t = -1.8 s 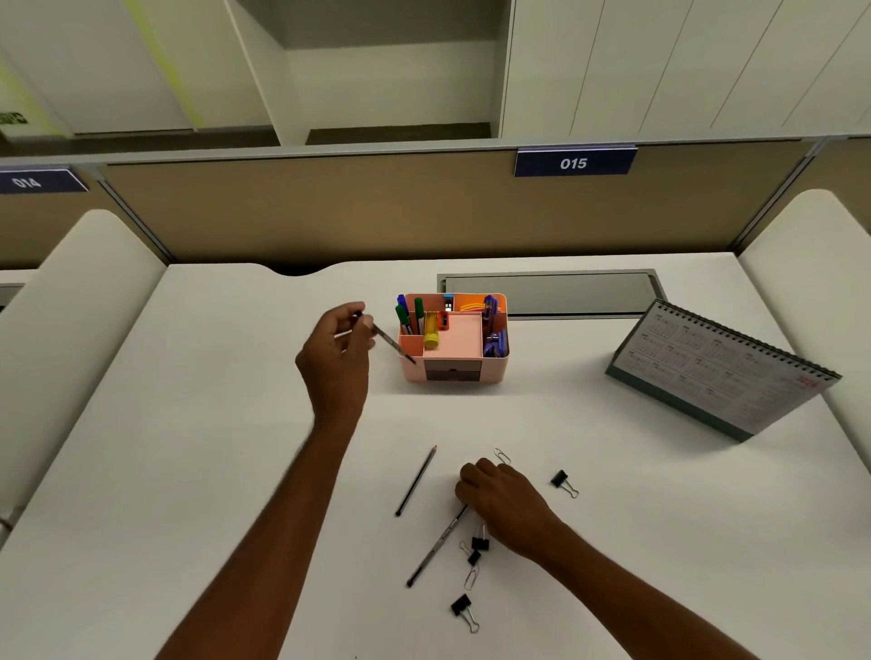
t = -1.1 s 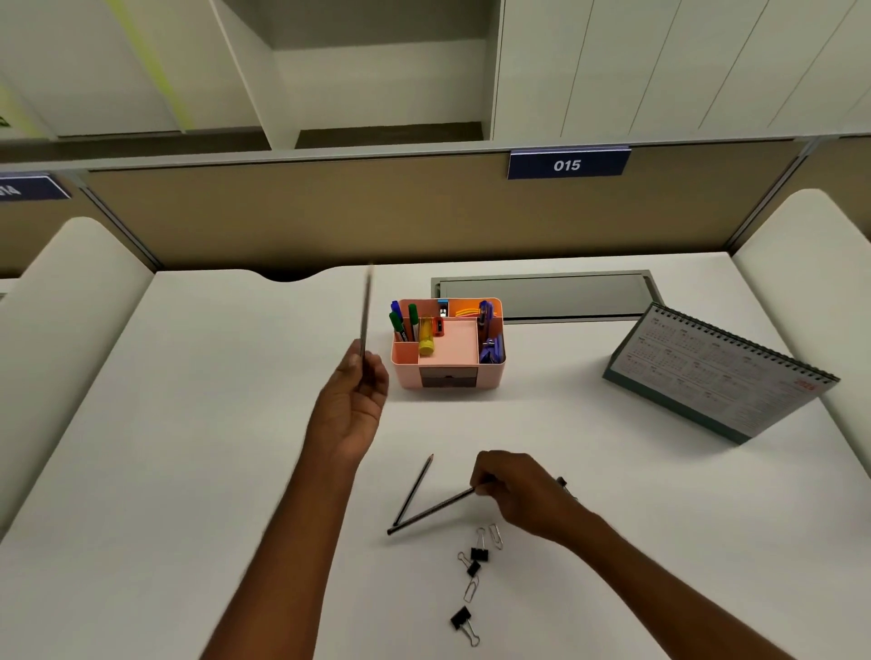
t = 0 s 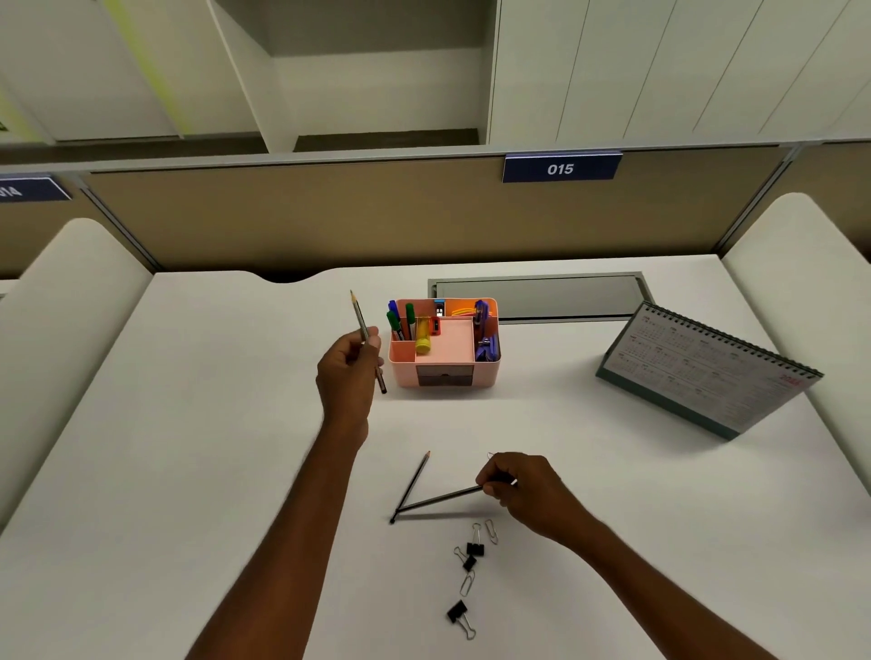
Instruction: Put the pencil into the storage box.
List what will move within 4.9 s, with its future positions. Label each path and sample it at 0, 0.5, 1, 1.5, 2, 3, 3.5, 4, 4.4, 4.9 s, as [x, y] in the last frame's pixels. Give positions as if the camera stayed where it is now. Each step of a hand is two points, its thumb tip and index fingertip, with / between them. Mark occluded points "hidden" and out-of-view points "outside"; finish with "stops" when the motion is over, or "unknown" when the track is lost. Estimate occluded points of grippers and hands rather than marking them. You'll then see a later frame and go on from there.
dark striped pencil: [367, 342] [381, 319] [389, 326] [394, 337] stops
dark striped pencil: [450, 495] [457, 499] [458, 501] [460, 496] [467, 461] [419, 336] stops
dark striped pencil: [410, 487] [410, 487] [410, 487] [410, 487] [410, 487] hidden hidden hidden [412, 488] [386, 369]
left hand: [372, 337]/[373, 332] [385, 316]/[379, 314] [393, 332]/[382, 329] [394, 334]/[381, 330] [396, 341]/[371, 332] [424, 459]/[418, 459] [422, 462]/[420, 464] [415, 466]/[417, 469] [414, 445]/[411, 437] [366, 354]/[362, 353]
right hand: [489, 487]/[483, 488] [499, 494]/[492, 492] [494, 496]/[489, 495] [495, 492]/[489, 489] [506, 467]/[501, 459] [436, 310]/[433, 316] [420, 321]/[419, 319] [429, 319]/[421, 305] [437, 338]/[435, 320] [499, 405]/[496, 392]

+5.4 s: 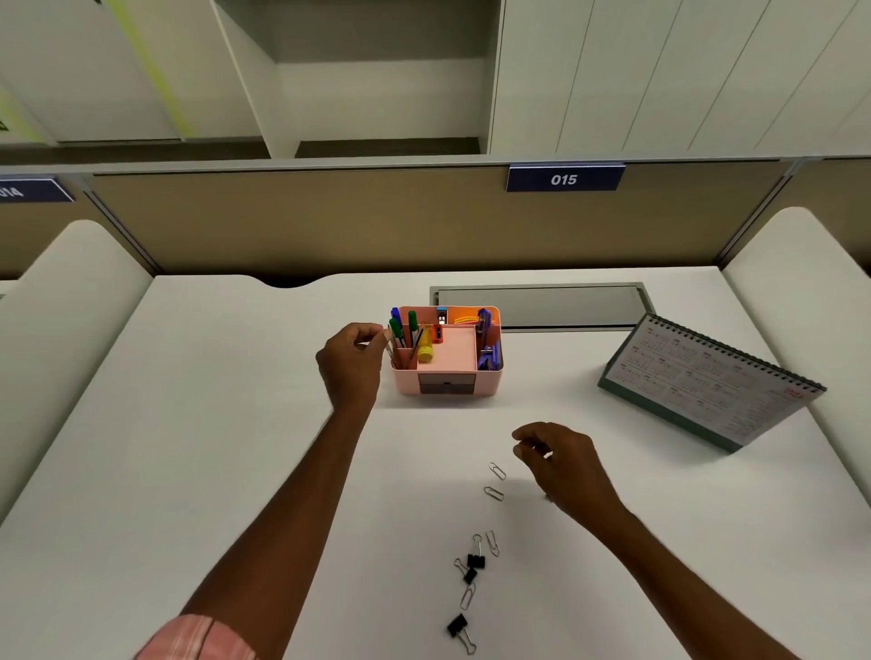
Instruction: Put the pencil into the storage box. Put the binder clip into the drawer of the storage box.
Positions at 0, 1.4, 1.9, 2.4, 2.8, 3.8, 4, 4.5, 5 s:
black binder clip: [557, 495] [557, 495] [554, 494] [558, 494] [558, 493] [535, 469] [482, 417] [464, 413] [448, 409]
clear plastic drawer: [446, 388] [446, 388] [446, 388] [446, 389] [445, 401] [447, 415] stops
left hand: [382, 331]/[375, 330] [388, 352]/[377, 356] [437, 418]/[424, 399] [452, 418]/[440, 381] [452, 433]/[439, 393] [453, 474]/[446, 437] [470, 514]/[466, 504] [478, 551]/[466, 530] [480, 556]/[470, 535]
right hand: [520, 448]/[515, 437] [592, 443]/[586, 436] [562, 499]/[556, 491] [567, 529]/[563, 522] [575, 516]/[572, 508] [532, 473]/[528, 462] [477, 423]/[475, 412] [439, 407]/[437, 402] [449, 410]/[444, 403]

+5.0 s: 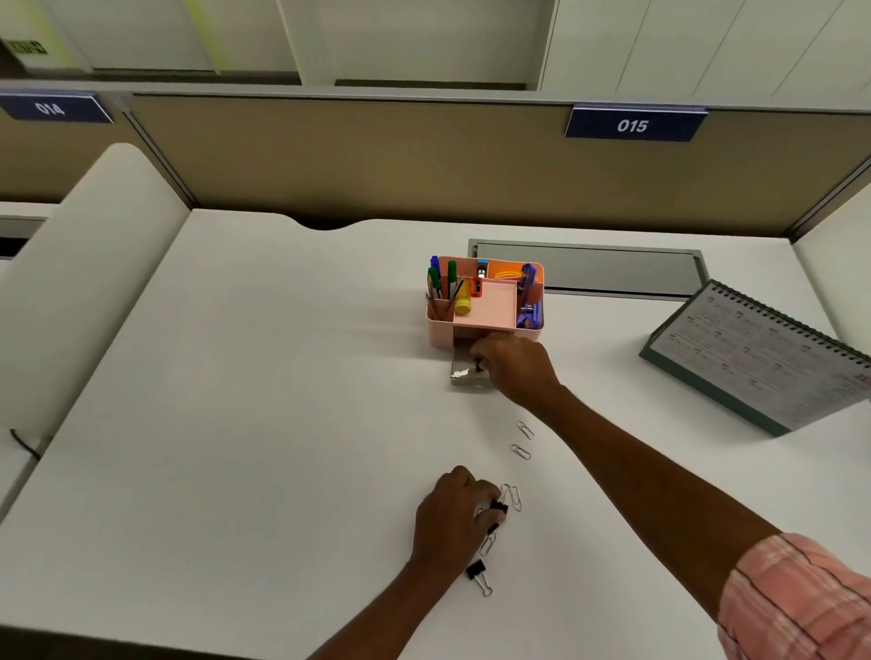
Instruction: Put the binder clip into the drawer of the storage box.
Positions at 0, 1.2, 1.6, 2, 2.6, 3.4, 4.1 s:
black binder clip: [499, 506] [469, 363] [470, 361] [471, 361] [473, 365] [473, 365] hidden
black binder clip: [476, 572] [475, 570] hidden hidden hidden [511, 396] [482, 364]
left hand: [504, 509]/[495, 489] [476, 370]/[460, 357] [480, 362]/[461, 358] [479, 365]/[453, 355] [483, 378]/[467, 353] [496, 546]/[500, 503] [502, 548]/[506, 508]
right hand: [483, 365]/[478, 358] [480, 593]/[482, 570] [491, 597]/[491, 584] [504, 595]/[491, 581] [503, 587]/[496, 572] [510, 408]/[505, 388] [481, 368]/[479, 357]

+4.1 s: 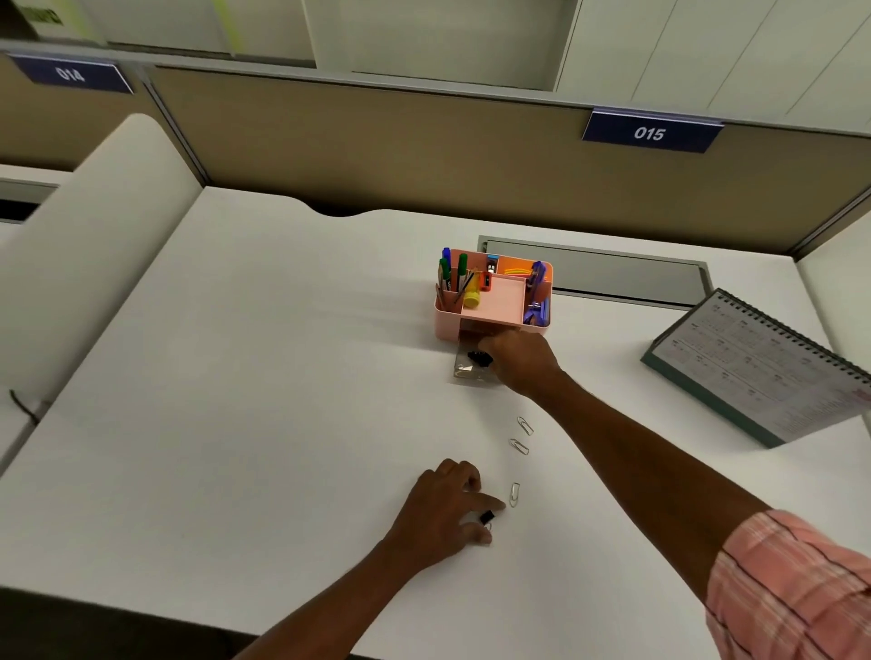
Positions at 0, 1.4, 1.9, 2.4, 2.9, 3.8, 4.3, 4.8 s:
small black binder clip: [486, 517] [474, 349] [485, 356] [479, 359] hidden hidden hidden hidden
clear plastic drawer: [475, 369] [475, 369] [475, 369] [475, 369] [479, 357] [485, 340] stops
left hand: [496, 536]/[502, 499] [483, 350]/[468, 342] [492, 356]/[474, 348] [497, 412]/[494, 395] [504, 400]/[502, 367] [507, 366]/[495, 340] [502, 341]/[494, 335] [501, 342]/[496, 335]
right hand: [485, 361]/[483, 350] [550, 469]/[544, 459] [563, 474]/[555, 464] [551, 482]/[545, 476] stops

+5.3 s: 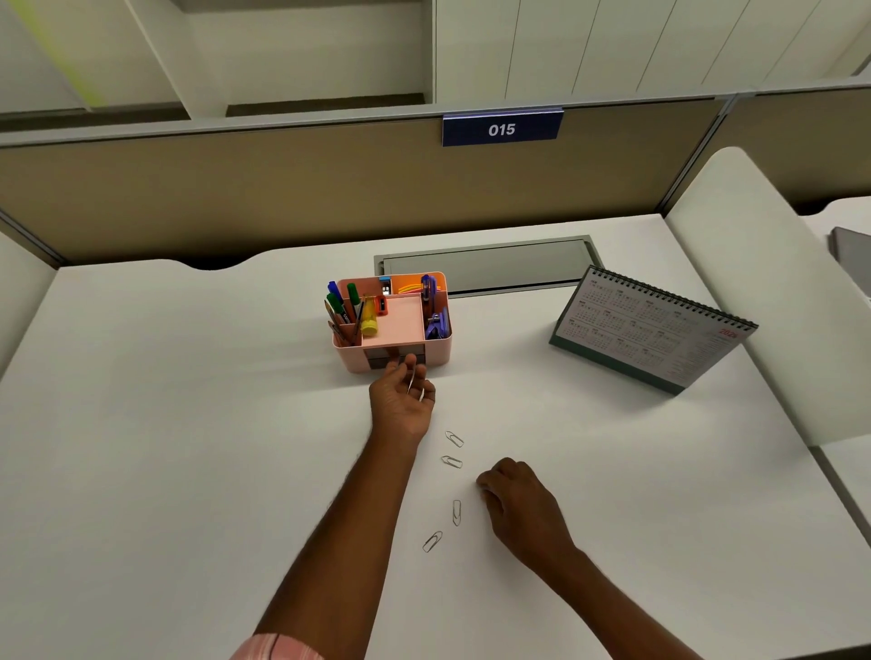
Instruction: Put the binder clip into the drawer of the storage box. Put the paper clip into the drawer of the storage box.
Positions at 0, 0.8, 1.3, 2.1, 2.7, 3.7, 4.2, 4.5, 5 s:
silver paper clip: [456, 512] [456, 512] [456, 512] [456, 512] [457, 516] [450, 513] [446, 512] [466, 490] [478, 476]
silver paper clip: [433, 542] [433, 542] [433, 542] [433, 542] [433, 541] [438, 526] [436, 524] [438, 522] [441, 519]
clear plastic drawer: [396, 354] [397, 361] [397, 374] stops
left hand: [411, 366]/[408, 356] [403, 357]/[416, 371] [405, 377]/[416, 391] [439, 506]/[439, 496] [429, 553]/[424, 541] [424, 563]/[419, 567] [410, 577]/[417, 568] [416, 583]/[418, 568] [407, 581]/[418, 562]
right hand: [490, 489]/[483, 485] [490, 492]/[483, 487] [491, 495]/[484, 489] [481, 511]/[481, 495] [474, 512]/[472, 514] [495, 519]/[487, 529] [482, 508]/[477, 521] [482, 505]/[487, 507] [490, 491]/[496, 495]

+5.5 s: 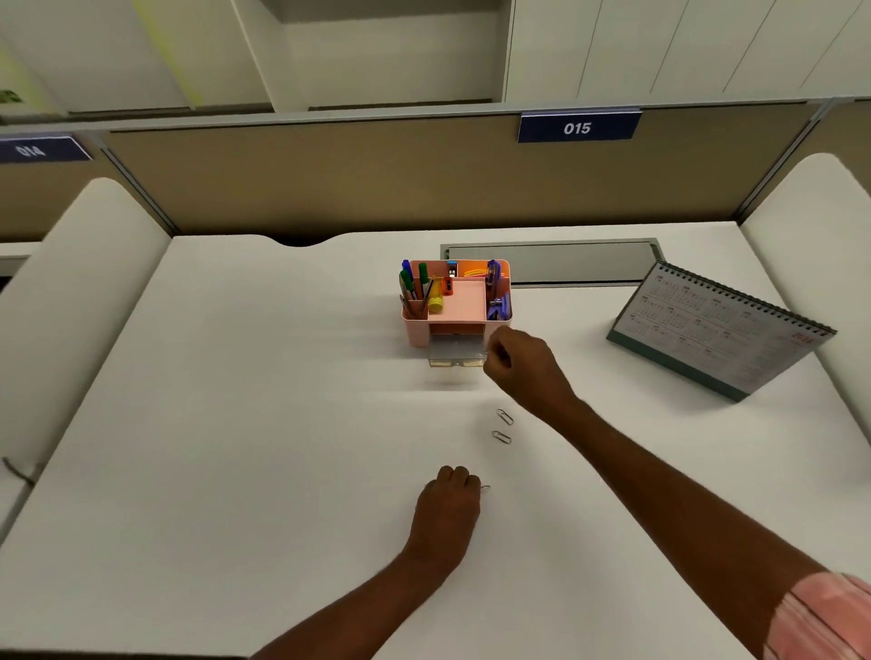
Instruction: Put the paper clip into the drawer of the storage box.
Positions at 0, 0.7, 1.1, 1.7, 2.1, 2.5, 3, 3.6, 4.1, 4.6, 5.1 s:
silver paper clip: [501, 437] [501, 437] [501, 437] [495, 440] hidden hidden hidden [518, 428] [518, 381] hidden hidden
silver paper clip: [485, 352] hidden hidden [454, 346] hidden hidden hidden hidden hidden hidden hidden
silver paper clip: [485, 487] [482, 487] [481, 486] [467, 461] [461, 358] hidden hidden hidden hidden hidden hidden
left hand: [460, 516]/[465, 516] [456, 510]/[463, 513] [460, 498]/[461, 508] [455, 463]/[451, 470] [449, 358]/[445, 357] [453, 333]/[445, 340] [448, 335]/[440, 339] [487, 399]/[486, 396] [501, 418]/[499, 419] [484, 452]/[485, 441] [475, 446]/[483, 447]
right hand: [490, 360]/[495, 359] [458, 335]/[469, 336] [466, 332]/[472, 338] [507, 448]/[515, 455] [546, 471]/[526, 471] [540, 457]/[522, 468] [534, 456]/[519, 461] [530, 431]/[537, 440] [529, 391]/[528, 394] [472, 332]/[478, 332] [460, 340]/[466, 334]

